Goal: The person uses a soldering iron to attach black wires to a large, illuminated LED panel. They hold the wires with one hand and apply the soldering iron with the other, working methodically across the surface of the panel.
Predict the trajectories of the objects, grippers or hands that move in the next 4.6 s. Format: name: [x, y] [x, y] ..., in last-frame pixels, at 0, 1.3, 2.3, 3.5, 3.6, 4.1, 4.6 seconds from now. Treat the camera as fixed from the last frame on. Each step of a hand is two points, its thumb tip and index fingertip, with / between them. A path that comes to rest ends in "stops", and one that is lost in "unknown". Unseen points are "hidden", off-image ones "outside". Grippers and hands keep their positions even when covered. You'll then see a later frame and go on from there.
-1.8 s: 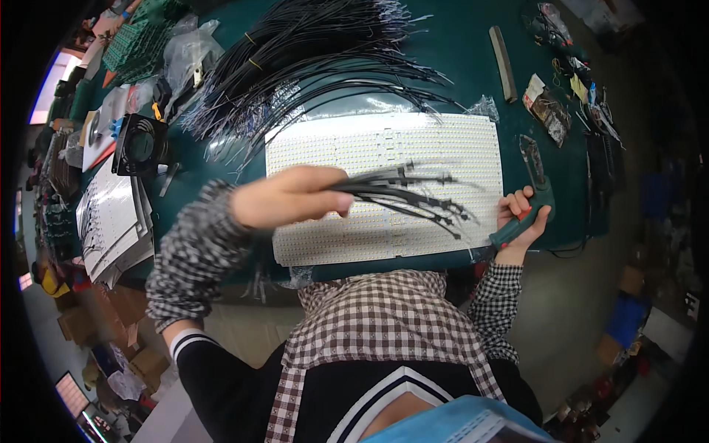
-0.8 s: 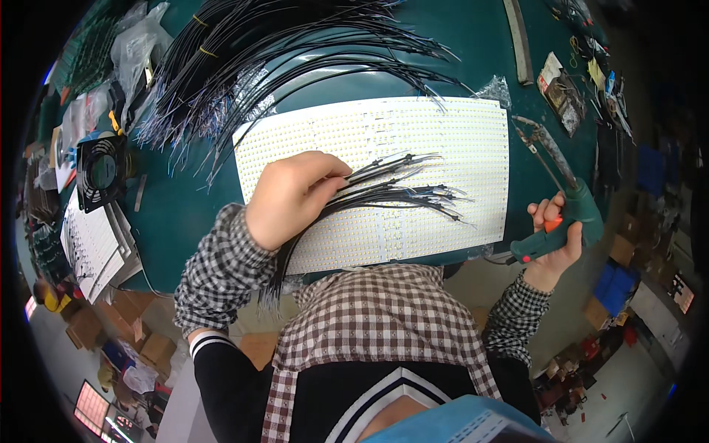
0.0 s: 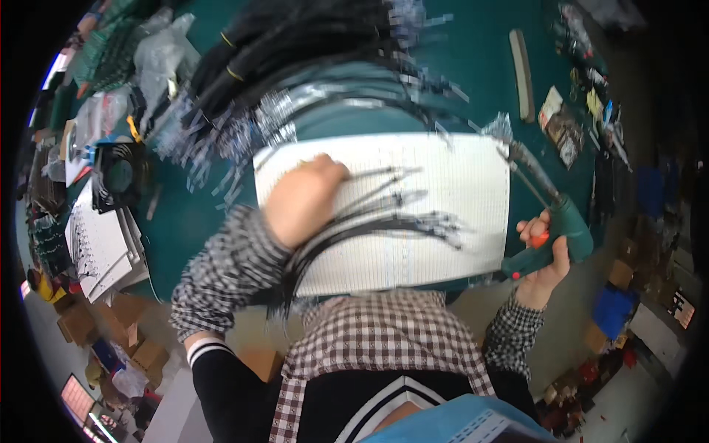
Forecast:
green soldering gun: [559, 208] [539, 211] [498, 214] [473, 221] [474, 221] [479, 221] [485, 218]
single black wire: [360, 175] [386, 168] [369, 156] stops
left hand: [334, 189]/[343, 179] [378, 169]/[373, 163] [384, 162]/[376, 157] stops
right hand: [564, 241]/[542, 209] [540, 248]/[522, 212] [488, 250]/[484, 215] [450, 257]/[465, 229] [451, 257]/[465, 229] [453, 259]/[467, 231] [470, 251]/[469, 229]

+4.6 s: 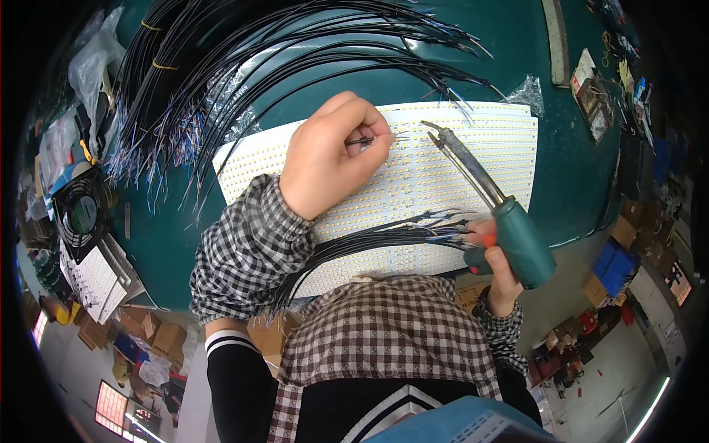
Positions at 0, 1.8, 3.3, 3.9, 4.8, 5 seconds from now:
green soldering gun: [505, 208] [487, 207] [529, 217] [531, 222] [517, 217] [505, 219]
single black wire: [361, 142] [370, 138] [300, 185] stops
single black wire: hidden hidden [398, 208] [398, 164] [372, 155] [371, 156]
left hand: [383, 141]/[375, 136] [384, 135]/[376, 130] [384, 211]/[379, 203] [388, 166]/[384, 163] [384, 149]/[381, 147] [384, 150]/[379, 147]
right hand: [485, 249]/[485, 217] [459, 249]/[478, 217] [511, 256]/[510, 214] [510, 260]/[508, 219] [499, 257]/[495, 216] [488, 259]/[481, 227]

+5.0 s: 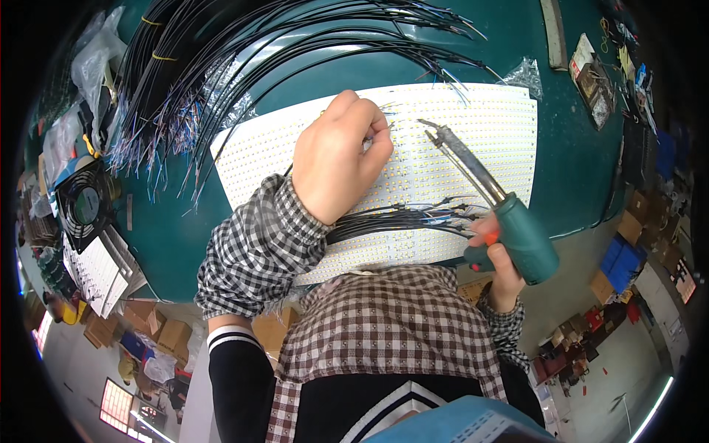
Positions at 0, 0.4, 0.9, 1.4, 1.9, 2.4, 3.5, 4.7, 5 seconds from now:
green soldering gun: [507, 205] [488, 206] [485, 206] [493, 205] [496, 205] [489, 206] [493, 205] [524, 208] [523, 209]
single black wire: [368, 141] [372, 140] [372, 142] [370, 140] [374, 136] [378, 137] [377, 136] [273, 159] [273, 159]
single black wire: hidden hidden hidden hidden hidden hidden hidden [411, 194] [381, 185]
left hand: [381, 134]/[376, 132] [378, 135]/[377, 130] [379, 136]/[378, 132] [380, 137]/[377, 133] [381, 131]/[379, 127] [383, 131]/[380, 129] [386, 134]/[381, 129] [404, 199]/[402, 190] [389, 187]/[387, 176]
right hand: [490, 246]/[483, 214] [459, 247]/[476, 215] [457, 247]/[475, 214] [461, 246]/[478, 215] [468, 244]/[484, 210] [459, 247]/[476, 217] [462, 245]/[476, 218] [501, 249]/[502, 204] [501, 250]/[501, 205]

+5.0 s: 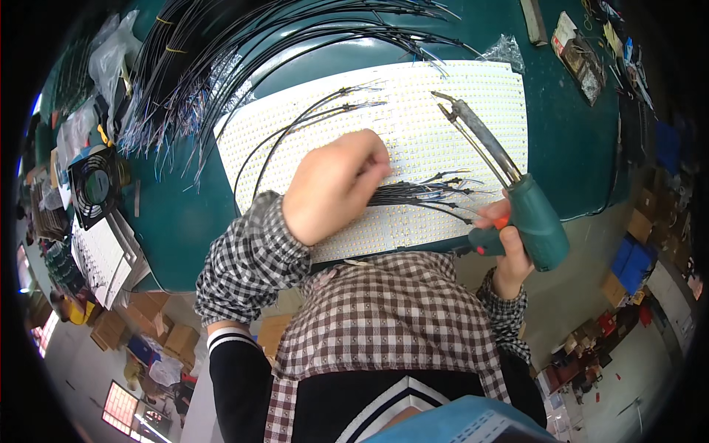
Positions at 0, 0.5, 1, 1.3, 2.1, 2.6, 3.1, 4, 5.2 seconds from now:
green soldering gun: [521, 186] [515, 187] [501, 195] [488, 199] [481, 198] [489, 197] [500, 194] [496, 198] [484, 199]
single black wire: [374, 166] [360, 134] [362, 136] [362, 138] [363, 139] [360, 139] [364, 133] [366, 133] [370, 134]
left hand: [382, 168]/[380, 157] [369, 130]/[364, 125] [371, 130]/[367, 125] [372, 133]/[366, 130] [370, 134]/[367, 128] [371, 136]/[369, 129] [378, 130]/[373, 125] stops
right hand: [501, 229]/[499, 186] [496, 228]/[494, 187] [480, 236]/[482, 202] [471, 236]/[472, 218] [468, 234]/[469, 216] [461, 237]/[477, 206] [472, 232]/[484, 200] [466, 238]/[479, 211] [471, 236]/[469, 220]

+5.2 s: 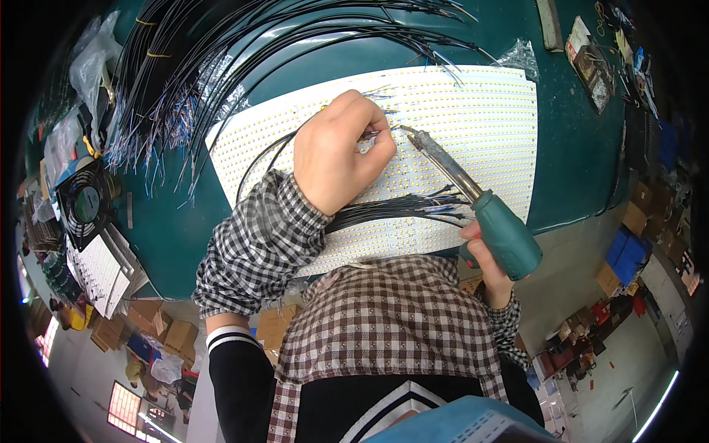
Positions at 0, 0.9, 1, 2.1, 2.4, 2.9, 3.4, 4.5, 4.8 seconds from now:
green soldering gun: [484, 202] [490, 202] [491, 202] [518, 197] [518, 198] [521, 200] [522, 200] [500, 209] [492, 210]
single black wire: [369, 135] [368, 135] [368, 135] [267, 137] stops
single black wire: hidden hidden hidden [400, 191] [388, 176] [385, 157] [377, 142] [364, 146] [366, 148]
left hand: [379, 132]/[376, 129] [380, 132]/[376, 128] [380, 132]/[377, 128] [394, 198]/[388, 189] [383, 183]/[377, 176] [377, 164]/[373, 155] [370, 153]/[366, 145] [377, 146]/[372, 142] [376, 147]/[372, 143]
right hand: [471, 238]/[469, 223] [476, 239]/[473, 226] [474, 239]/[473, 225] [494, 227]/[491, 226] [495, 225]/[492, 220] [498, 237]/[502, 198] [500, 240]/[503, 198] [484, 249]/[480, 218] [466, 250]/[475, 223]

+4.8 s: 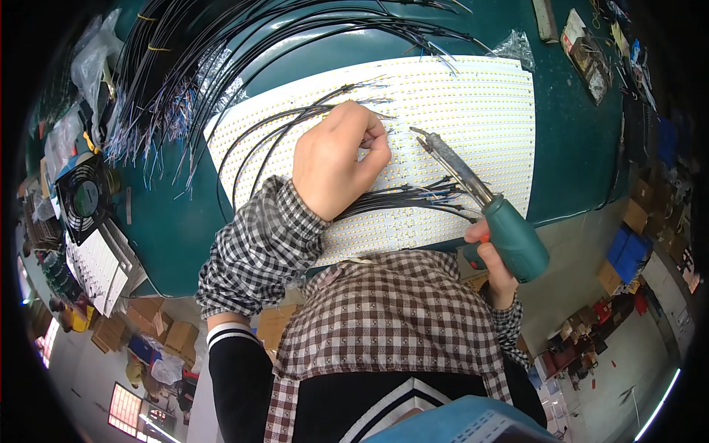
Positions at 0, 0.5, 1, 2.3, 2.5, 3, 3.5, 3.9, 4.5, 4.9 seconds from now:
green soldering gun: [495, 205] [483, 207] [479, 206] [490, 205] [486, 207] [483, 206] [482, 205] [479, 205] [488, 206] [487, 204]
right hand: [470, 246]/[478, 219] [455, 246]/[474, 212] stops

